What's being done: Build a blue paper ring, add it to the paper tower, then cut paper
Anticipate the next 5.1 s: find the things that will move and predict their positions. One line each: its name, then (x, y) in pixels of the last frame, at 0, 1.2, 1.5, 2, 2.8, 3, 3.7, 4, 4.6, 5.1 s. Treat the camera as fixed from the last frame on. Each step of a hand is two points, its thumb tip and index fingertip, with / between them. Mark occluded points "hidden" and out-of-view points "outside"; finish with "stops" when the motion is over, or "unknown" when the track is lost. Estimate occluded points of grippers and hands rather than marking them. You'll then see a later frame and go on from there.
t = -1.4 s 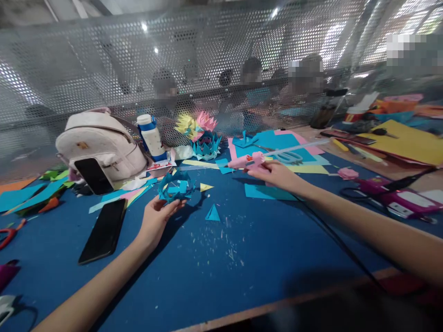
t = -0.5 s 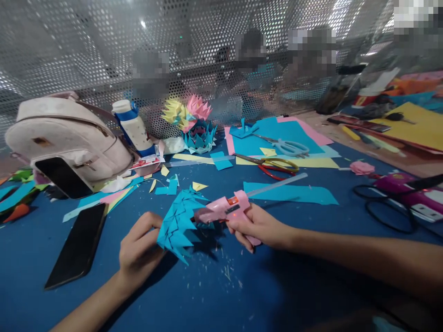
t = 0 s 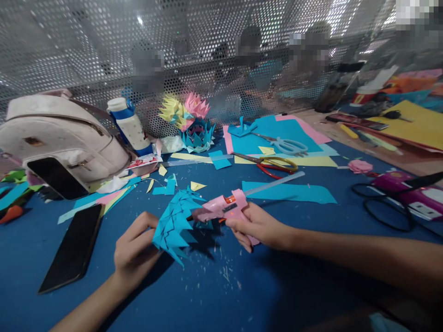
blue spiky paper ring: (177, 225) (157, 196) (153, 193) (153, 194) (150, 197) (153, 197) (162, 207) (162, 217) (161, 211) (168, 214)
pink hot glue gun: (226, 207) (233, 192) (240, 162) (254, 166) (256, 169) stops
folded blue paper triangle: (204, 220) (204, 220) (204, 220) (204, 220) (203, 226) (202, 229) (182, 212) hidden hidden hidden
left hand: (169, 234)/(173, 240) (162, 214)/(157, 211) (156, 207)/(152, 200) (155, 208)/(152, 204) (155, 210)/(151, 209) (155, 210)/(151, 208) (166, 228)/(162, 223) (164, 233)/(165, 237) (168, 230)/(163, 225) (168, 227)/(165, 221)
right hand: (221, 221)/(244, 242) (227, 206)/(226, 215) (235, 175)/(241, 183) (261, 177)/(271, 181) (202, 226)/(201, 214) (200, 230)/(204, 223) (185, 205)/(184, 207) (185, 216)/(180, 223) (182, 222)/(176, 228) (179, 216)/(173, 219)

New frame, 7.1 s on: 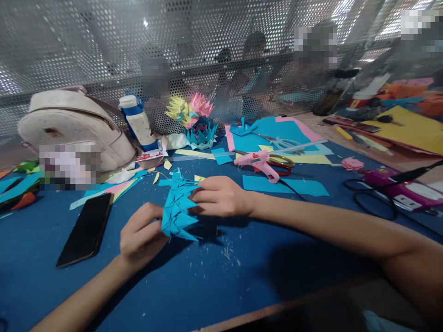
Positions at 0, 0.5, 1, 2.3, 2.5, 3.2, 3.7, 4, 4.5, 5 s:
blue spiky paper ring: (181, 210) (182, 208) (192, 210) (212, 246) (210, 243) (213, 245) stops
left hand: (175, 223)/(174, 232) (176, 224)/(175, 231) (172, 225)/(169, 231) (187, 260)/(188, 255) (186, 254)/(187, 252) stops
right hand: (192, 211)/(191, 209) (192, 208)/(191, 207) (199, 170)/(194, 175) (200, 214)/(200, 218) (200, 212)/(199, 215) (196, 215)/(197, 216) (195, 215)/(197, 216) (193, 221)/(196, 221) stops

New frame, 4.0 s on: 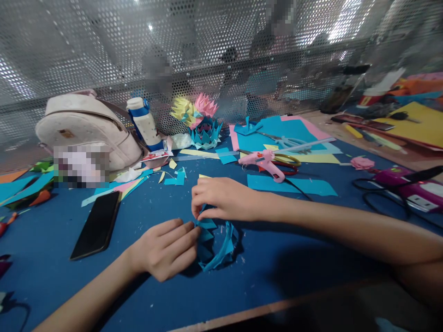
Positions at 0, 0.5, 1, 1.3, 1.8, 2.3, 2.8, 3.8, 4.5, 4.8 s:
blue spiky paper ring: (218, 243) (216, 244) (218, 244) (217, 246) (217, 247) (218, 242) (217, 241) (216, 238) (212, 228) (184, 187)
left hand: (193, 250)/(193, 247) (194, 250)/(195, 247) (193, 249)/(194, 247) (194, 250)/(194, 249) (194, 249)/(193, 249) (193, 249)/(194, 247) (193, 247)/(194, 246) (192, 243)/(192, 245) (187, 232)/(193, 238) (180, 203)/(177, 203)
right hand: (198, 218)/(201, 218) (197, 220)/(201, 219) (196, 219)/(198, 217) (198, 224)/(201, 221) (198, 225)/(201, 223) (202, 220)/(203, 216) (202, 217)/(204, 215) (205, 210)/(207, 211) (198, 194)/(198, 199) (196, 172)/(190, 174)

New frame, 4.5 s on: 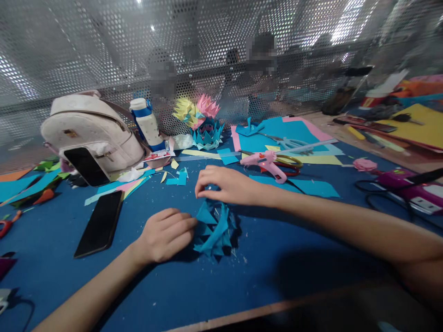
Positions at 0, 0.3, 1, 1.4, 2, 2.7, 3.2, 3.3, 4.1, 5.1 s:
blue spiky paper ring: (214, 228) (187, 187) (183, 193) (183, 194) (173, 198) (176, 197) (184, 192) (183, 195) (183, 205) (182, 198)
left hand: (190, 231)/(195, 237) (183, 202)/(180, 203) (178, 194)/(173, 197) (175, 191)/(181, 192) (158, 180)/(184, 180) (159, 179)/(184, 184) (176, 192)/(183, 189) (176, 193)/(182, 190) (172, 193)/(180, 195) (170, 203)/(173, 201)
right hand: (200, 194)/(200, 199) (199, 172)/(192, 174) (193, 196)/(196, 198) (192, 201)/(190, 202) (199, 218)/(188, 205) (199, 214)/(195, 209) (198, 210)/(198, 206) (198, 216)/(196, 209) (198, 222)/(198, 214) (213, 204)/(227, 212)

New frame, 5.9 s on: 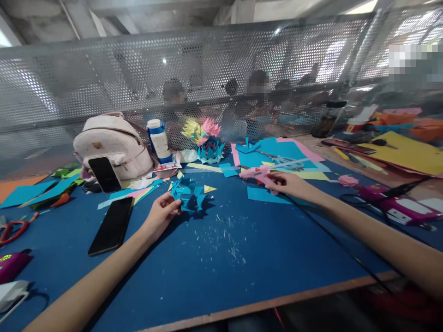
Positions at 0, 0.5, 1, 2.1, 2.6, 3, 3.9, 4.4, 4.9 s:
blue spiky paper ring: (188, 196) (185, 188) (188, 190) (193, 198) (192, 196) (191, 195) (192, 195) (179, 185) (177, 188)
pink hot glue gun: (259, 174) (244, 174) (229, 195) (229, 198) (228, 197) (227, 197) (228, 201) (227, 195) (238, 186)
left hand: (184, 200)/(180, 201) (187, 201)/(184, 195) (185, 199)/(188, 198) (189, 206)/(193, 204) (189, 205)/(191, 205) (188, 205)/(193, 201) (188, 205)/(193, 203) (183, 196)/(178, 195) (183, 197)/(178, 196)
right hand: (264, 185)/(262, 180) (242, 183)/(241, 187) (226, 201)/(235, 204) (226, 205)/(236, 208) (225, 204)/(235, 207) (225, 204)/(233, 206) (225, 209)/(236, 209) (226, 201)/(233, 203) unknown

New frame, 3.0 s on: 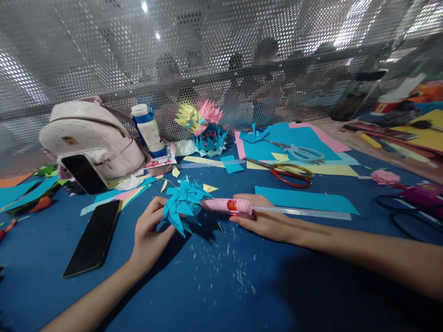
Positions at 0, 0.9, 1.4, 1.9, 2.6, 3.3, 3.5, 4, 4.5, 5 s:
blue spiky paper ring: (183, 206) (184, 206) (168, 192) (166, 197) (160, 199) (163, 198) (161, 197) (163, 196) (163, 198) (165, 201)
pink hot glue gun: (231, 207) (232, 214) (230, 203) (246, 192) (270, 175) stops
folded yellow paper triangle: (209, 188) (209, 188) (209, 188) (209, 188) (209, 188) (206, 194) (205, 193) (201, 195) (198, 197) (192, 196)
left hand: (180, 218)/(185, 216) (180, 218)/(185, 218) (173, 206)/(168, 204) (172, 209)/(167, 206) (168, 209)/(165, 202) (169, 208)/(166, 203) (168, 208)/(164, 201) (167, 208)/(164, 201) (168, 208)/(164, 202) (171, 212)/(167, 205)

